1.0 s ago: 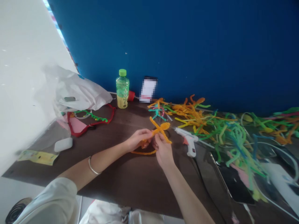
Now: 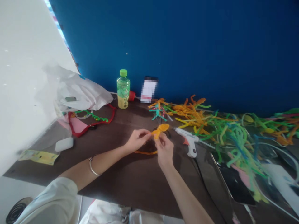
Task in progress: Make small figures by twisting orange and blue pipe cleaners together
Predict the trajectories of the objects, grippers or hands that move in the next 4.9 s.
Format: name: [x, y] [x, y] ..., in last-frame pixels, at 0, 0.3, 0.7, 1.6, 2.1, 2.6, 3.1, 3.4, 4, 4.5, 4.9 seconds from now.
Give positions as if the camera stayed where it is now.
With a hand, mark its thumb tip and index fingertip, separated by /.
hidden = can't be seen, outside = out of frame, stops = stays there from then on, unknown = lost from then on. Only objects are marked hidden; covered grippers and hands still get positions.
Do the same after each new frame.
left hand: [153, 135]/[152, 137] [151, 135]/[150, 138] [150, 137]/[149, 140] [151, 137]/[153, 136] [151, 133]/[152, 139] [151, 136]/[151, 138] [150, 131]/[152, 139] [152, 137]/[151, 130] [153, 135]/[153, 139] [152, 139]/[147, 140] [153, 136]/[153, 140]

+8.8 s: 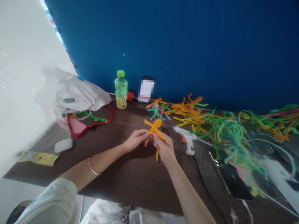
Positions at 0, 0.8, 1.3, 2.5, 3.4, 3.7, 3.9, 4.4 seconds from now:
orange pipe cleaner figure: [153, 131] [154, 132] [151, 130] [152, 132] [150, 136] [150, 138] [150, 136] [149, 132]

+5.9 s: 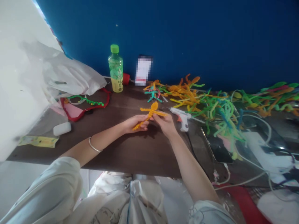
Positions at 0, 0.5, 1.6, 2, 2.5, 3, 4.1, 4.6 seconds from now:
left hand: [148, 116]/[152, 119] [149, 115]/[150, 114] [148, 116]/[148, 117] [149, 119]/[150, 121] [147, 114]/[147, 113] [148, 115]/[148, 113] [148, 115]/[148, 115] [149, 117]/[147, 113]

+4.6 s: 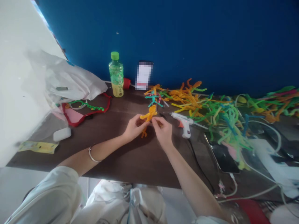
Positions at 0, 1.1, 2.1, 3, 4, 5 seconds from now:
left hand: [149, 123]/[147, 119] [149, 121]/[152, 125] [149, 118]/[149, 121] [149, 119]/[151, 121] [150, 119]/[148, 118] [150, 121]/[152, 125]

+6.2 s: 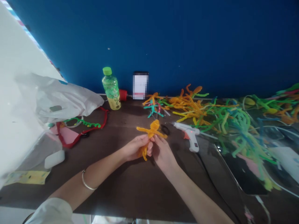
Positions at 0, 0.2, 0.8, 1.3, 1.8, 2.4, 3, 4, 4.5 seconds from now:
orange pipe cleaner figure: [149, 137] [150, 138] [150, 136] [150, 140] [149, 143] [144, 133] [147, 131] [145, 133] [145, 132]
left hand: [148, 137]/[152, 140] [148, 138]/[152, 144] [150, 137]/[151, 137] [149, 139]/[153, 145] [147, 144]/[151, 150] [144, 132]/[147, 133] [146, 134]/[146, 131] [149, 136]/[148, 135] [148, 136]/[149, 135]
right hand: [154, 134]/[152, 141] [155, 135]/[153, 138] [155, 134]/[154, 134] [154, 136]/[154, 141] [153, 142]/[152, 138] [154, 134]/[156, 130] [148, 137]/[150, 135] [149, 136]/[150, 133] [151, 135]/[151, 132]

